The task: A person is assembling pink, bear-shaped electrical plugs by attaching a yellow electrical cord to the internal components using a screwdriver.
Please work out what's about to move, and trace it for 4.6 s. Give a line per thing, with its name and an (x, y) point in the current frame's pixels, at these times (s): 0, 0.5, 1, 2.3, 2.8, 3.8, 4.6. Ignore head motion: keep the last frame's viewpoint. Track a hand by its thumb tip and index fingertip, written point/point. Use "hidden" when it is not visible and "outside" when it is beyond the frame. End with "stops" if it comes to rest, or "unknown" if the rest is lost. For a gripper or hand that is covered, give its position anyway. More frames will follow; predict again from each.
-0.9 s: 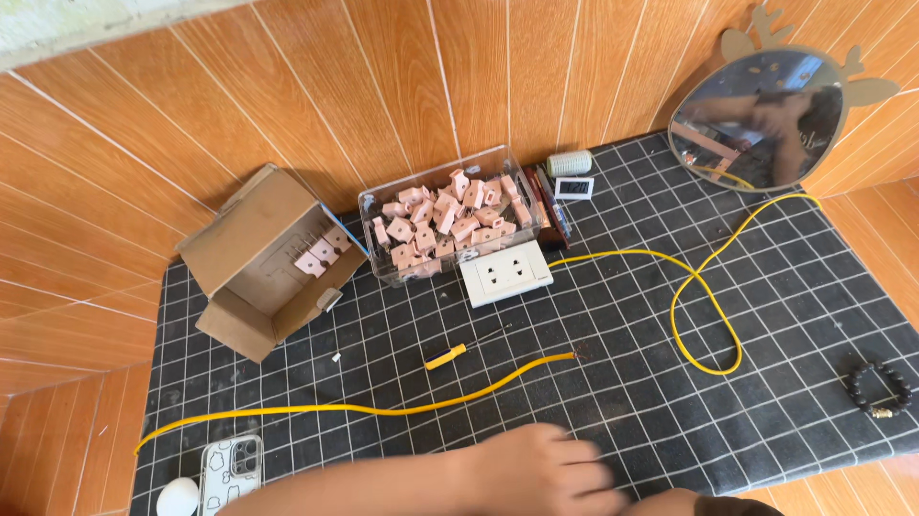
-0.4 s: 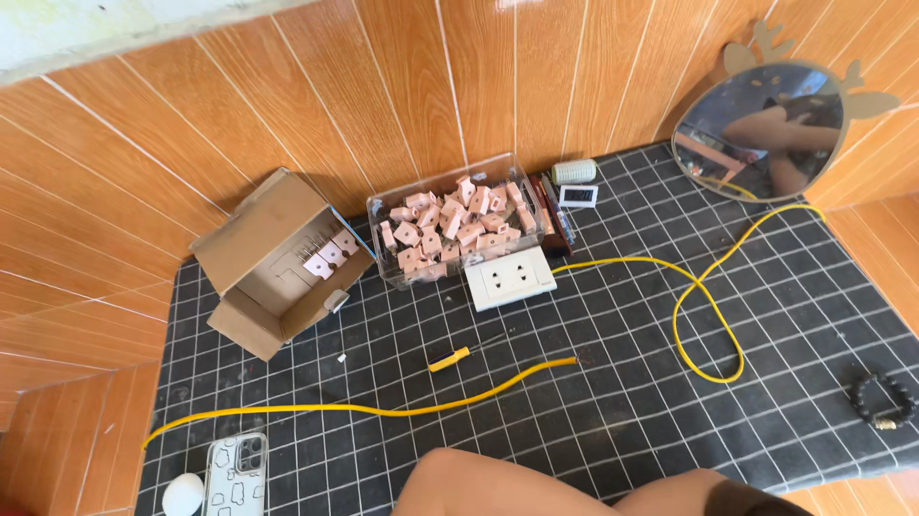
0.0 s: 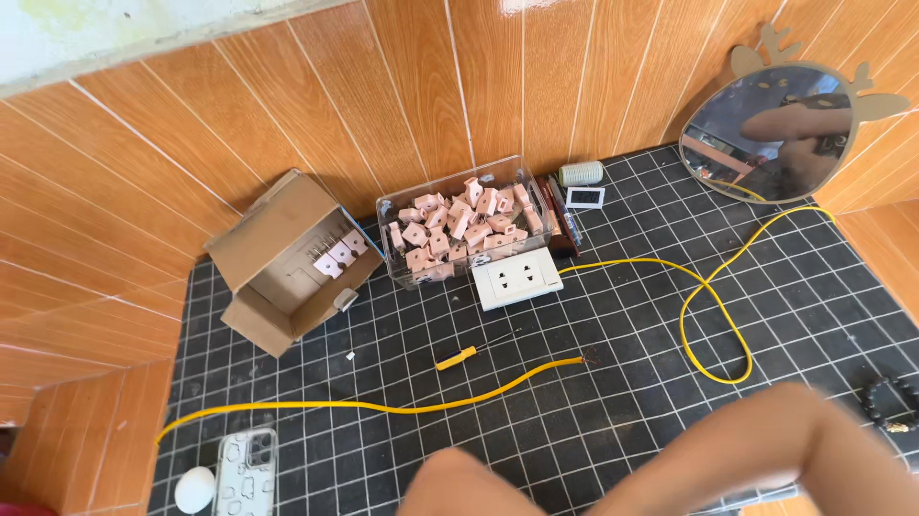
yellow-handled screwdriver: (470, 351) (470, 351) (470, 349) (522, 399) (480, 339) (487, 333) (488, 327)
pink bear-shaped plug: (533, 221) hidden hidden (540, 273) (545, 303) (553, 301) (546, 310)
yellow cord with stripped end: (376, 407) (376, 407) (376, 407) (369, 432) stops
right hand: outside (519, 237)/(513, 234) (522, 216)/(518, 214) (551, 282)/(535, 254) (555, 307)/(547, 279) (564, 305)/(541, 284) (552, 315)/(537, 300)

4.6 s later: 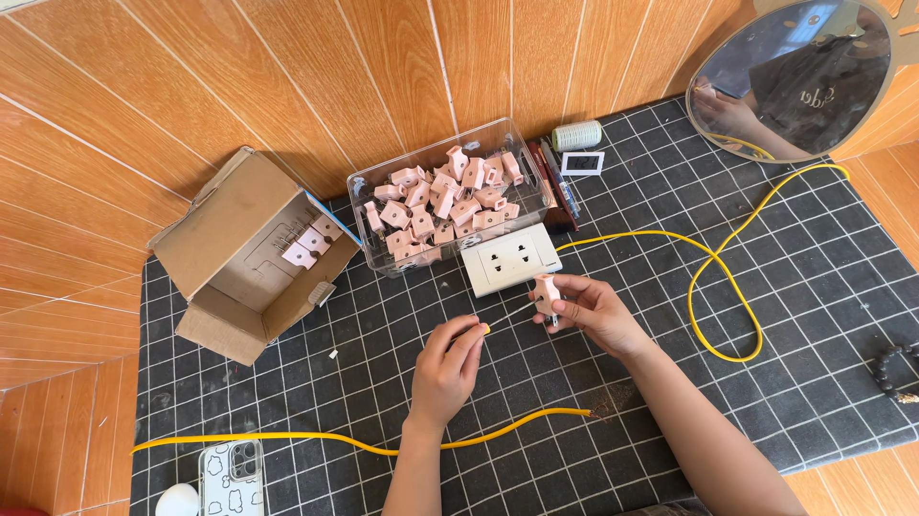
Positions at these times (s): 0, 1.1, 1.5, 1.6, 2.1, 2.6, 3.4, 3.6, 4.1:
left hand: (478, 339)/(484, 325) (472, 331)/(490, 326) (467, 330)/(477, 325) (463, 327)/(479, 332) (461, 326)/(478, 330) (471, 332)/(480, 322) (465, 326)/(480, 330) (473, 334)/(476, 319) (464, 328)/(477, 329)
right hand: (553, 304)/(536, 286) (557, 310)/(549, 283) (548, 319)/(539, 287) (547, 320)/(539, 288) (545, 320)/(538, 286) stops

